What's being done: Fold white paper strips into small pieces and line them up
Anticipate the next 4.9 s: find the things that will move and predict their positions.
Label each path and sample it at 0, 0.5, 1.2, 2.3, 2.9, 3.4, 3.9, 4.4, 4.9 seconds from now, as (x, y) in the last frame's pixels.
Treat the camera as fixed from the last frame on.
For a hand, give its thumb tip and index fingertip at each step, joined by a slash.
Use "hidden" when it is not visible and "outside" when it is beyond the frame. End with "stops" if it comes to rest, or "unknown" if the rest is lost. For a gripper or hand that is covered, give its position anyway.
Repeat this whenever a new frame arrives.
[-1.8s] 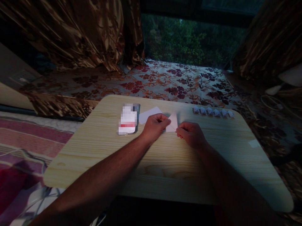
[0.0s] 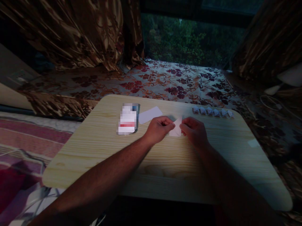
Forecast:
folded white paper: (176, 128) (177, 131) (178, 133) (177, 130) (177, 130) (175, 127) (175, 125) (175, 124) (174, 122)
left hand: (176, 125)/(174, 127) (176, 127)/(175, 129) (177, 129)/(176, 131) (176, 127)/(175, 129) (176, 127)/(175, 128) (175, 124)/(172, 127) (174, 123)/(172, 125) (173, 122)/(171, 124) (172, 121)/(171, 122)

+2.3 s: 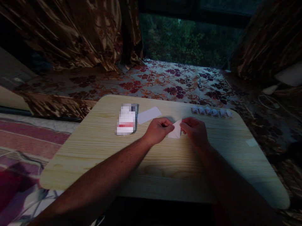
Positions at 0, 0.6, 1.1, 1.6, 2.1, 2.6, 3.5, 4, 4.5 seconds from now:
folded white paper: (176, 130) (176, 130) (174, 127) (174, 125) (174, 124) (173, 122) (176, 128) stops
left hand: (175, 127)/(173, 129) (175, 126)/(174, 128) (173, 124)/(171, 127) (173, 123)/(171, 125) (172, 122)/(170, 124) (171, 120)/(169, 122) (176, 124)/(176, 121) (174, 126)/(175, 122) (172, 125)/(173, 123)
right hand: (181, 124)/(180, 124) (182, 126)/(181, 126) (180, 127)/(178, 128) (179, 128)/(178, 129) (179, 128)/(177, 128) (178, 129)/(178, 132) (179, 126)/(181, 127) (180, 126)/(177, 125) (180, 128)/(177, 125)

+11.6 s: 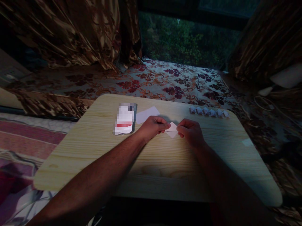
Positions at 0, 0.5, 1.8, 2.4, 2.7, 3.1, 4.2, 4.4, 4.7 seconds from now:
folded white paper: (172, 130) (171, 130) (174, 126) (173, 126) (172, 123) (170, 124) (171, 128) stops

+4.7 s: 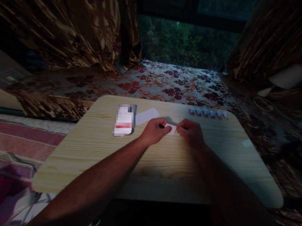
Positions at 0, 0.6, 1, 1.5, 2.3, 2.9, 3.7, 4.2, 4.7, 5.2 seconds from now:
left hand: (172, 128)/(169, 131) (172, 129)/(170, 132) (174, 130)/(170, 131) (173, 131)/(171, 131) (173, 132)/(171, 134) (174, 132)/(171, 135) (173, 131)/(170, 133) (171, 125)/(171, 120) (169, 121)/(168, 120) (173, 126)/(172, 126)
right hand: (178, 129)/(177, 130) (177, 128)/(176, 130) (178, 127)/(177, 129) (177, 128)/(177, 130) (176, 129)/(175, 131) (176, 129)/(175, 131) (185, 118)/(182, 128) (187, 127)/(181, 126) (172, 131)/(175, 117) (178, 123)/(177, 126)

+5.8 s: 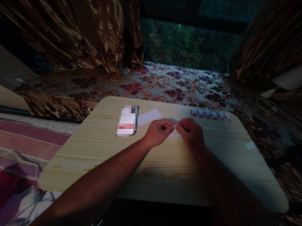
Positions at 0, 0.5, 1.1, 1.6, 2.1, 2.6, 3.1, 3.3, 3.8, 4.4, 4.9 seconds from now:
right hand: (178, 127)/(180, 125) (175, 130)/(178, 124) (181, 124)/(181, 118) (179, 127)/(177, 126) (181, 128)/(177, 123) (183, 130)/(180, 128) (177, 130)/(178, 122) (178, 130)/(177, 121) (176, 130)/(175, 125) (177, 129)/(177, 131) (177, 129)/(177, 131)

